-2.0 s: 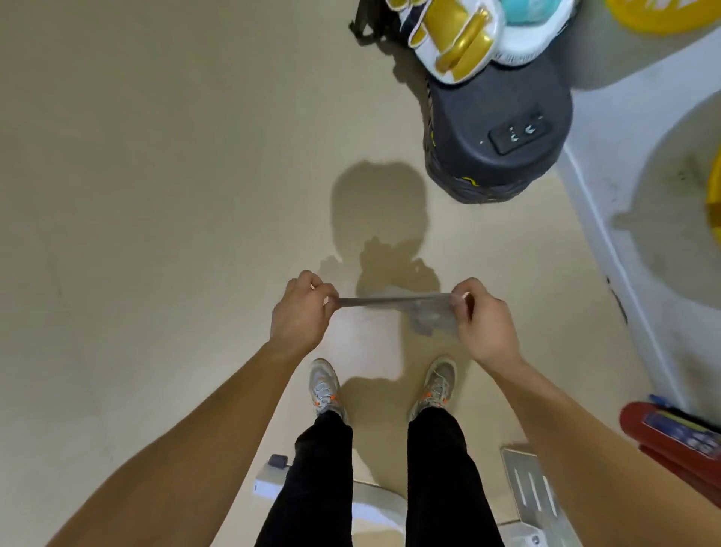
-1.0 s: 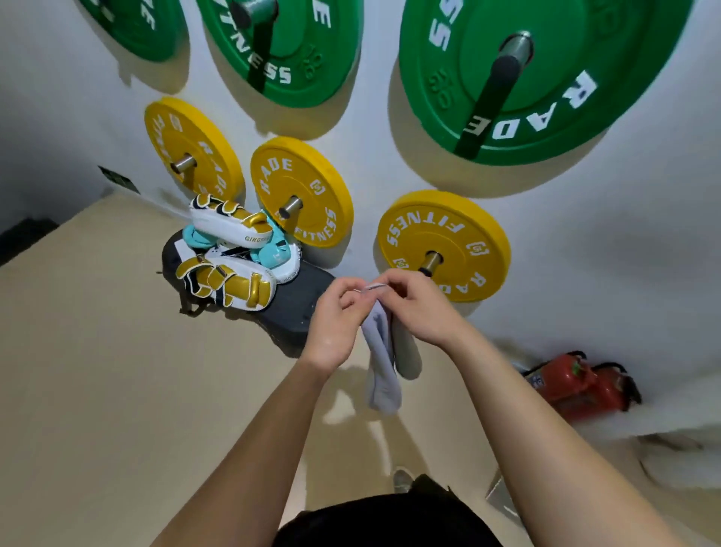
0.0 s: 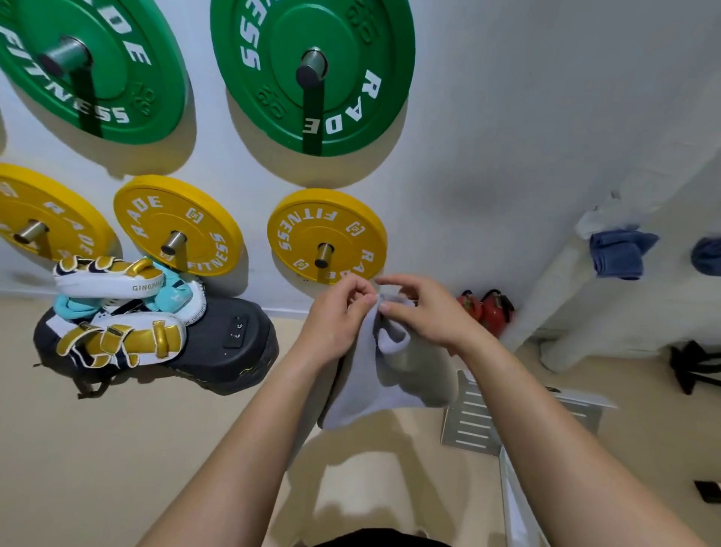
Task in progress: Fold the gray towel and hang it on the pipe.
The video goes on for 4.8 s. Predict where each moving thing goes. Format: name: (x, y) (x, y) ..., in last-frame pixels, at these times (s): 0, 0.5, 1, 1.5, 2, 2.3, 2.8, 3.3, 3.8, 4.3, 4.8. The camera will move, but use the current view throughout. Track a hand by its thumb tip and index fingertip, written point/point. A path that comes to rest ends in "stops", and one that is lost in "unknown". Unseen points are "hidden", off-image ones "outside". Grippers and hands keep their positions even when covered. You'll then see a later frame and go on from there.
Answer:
gray towel: (381, 367) (401, 319) (404, 302) (393, 343) (386, 390) (393, 400) (384, 413) (389, 413) (383, 380) (395, 324) (388, 332)
left hand: (368, 294)/(371, 298) (364, 324)/(358, 340) (306, 335)/(310, 338) (321, 315)/(320, 323) (366, 341)/(365, 338) (371, 369)/(385, 352) (387, 367)/(384, 368) (380, 367)/(383, 374) (364, 350)/(366, 352) (330, 372)/(334, 379) (277, 345)/(280, 339)
right hand: (378, 306)/(371, 289) (421, 235)/(420, 239) (494, 197)/(492, 203) (466, 270)/(474, 270) (402, 341)/(397, 341) (400, 353)/(385, 355) (399, 365)/(386, 359) (394, 369)/(384, 365) (388, 308)/(378, 312) (424, 239)/(416, 246) (458, 252)/(453, 256)

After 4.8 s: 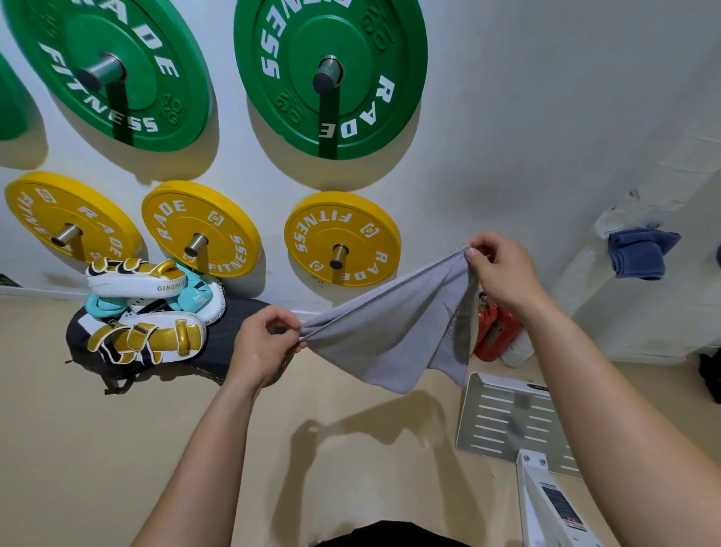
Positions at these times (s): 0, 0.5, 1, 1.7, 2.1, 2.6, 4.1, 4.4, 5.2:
gray towel: (400, 325) (392, 314) (378, 318) (402, 343) (400, 378) (398, 364) (373, 344) (396, 317) (393, 323)
left hand: (294, 336)/(297, 331) (310, 312)/(309, 299) (320, 264)/(323, 263) (347, 309)/(341, 316) (395, 343)/(399, 338) (388, 352)/(407, 337) (375, 298)/(364, 272) (394, 355)/(390, 340) (303, 297)/(304, 307)
right hand: (469, 248)/(463, 251) (475, 250)/(469, 256) (483, 285)/(476, 289) (469, 315)/(463, 315) (406, 345)/(403, 339) (401, 349)/(405, 336) (383, 293)/(386, 294) (380, 255)/(381, 258) (478, 299)/(478, 311)

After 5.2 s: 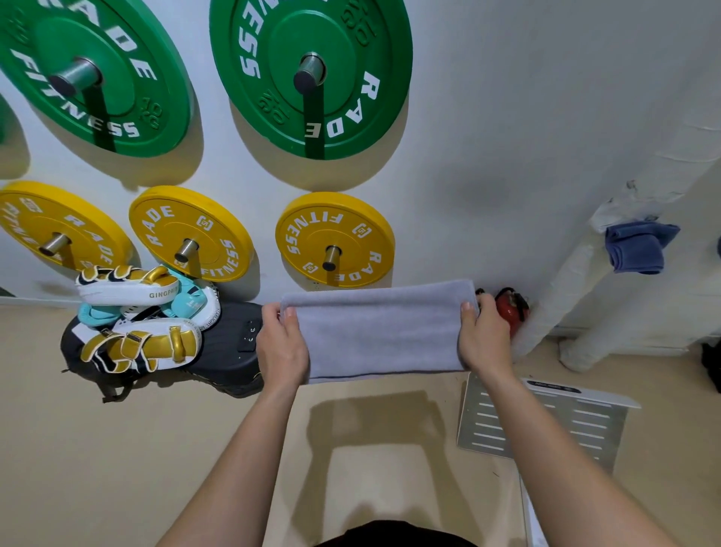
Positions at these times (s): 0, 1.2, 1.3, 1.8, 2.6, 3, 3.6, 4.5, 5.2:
gray towel: (381, 332) (439, 359) (456, 356) (563, 321) outside outside outside outside outside
left hand: (286, 308)/(288, 318) (416, 341)/(433, 331) (436, 339)/(451, 329) (558, 297)/(540, 296) outside outside outside outside outside
right hand: (469, 304)/(469, 316) (424, 352)/(438, 336) (443, 349)/(454, 332) (575, 301)/(573, 291) outside outside outside outside outside

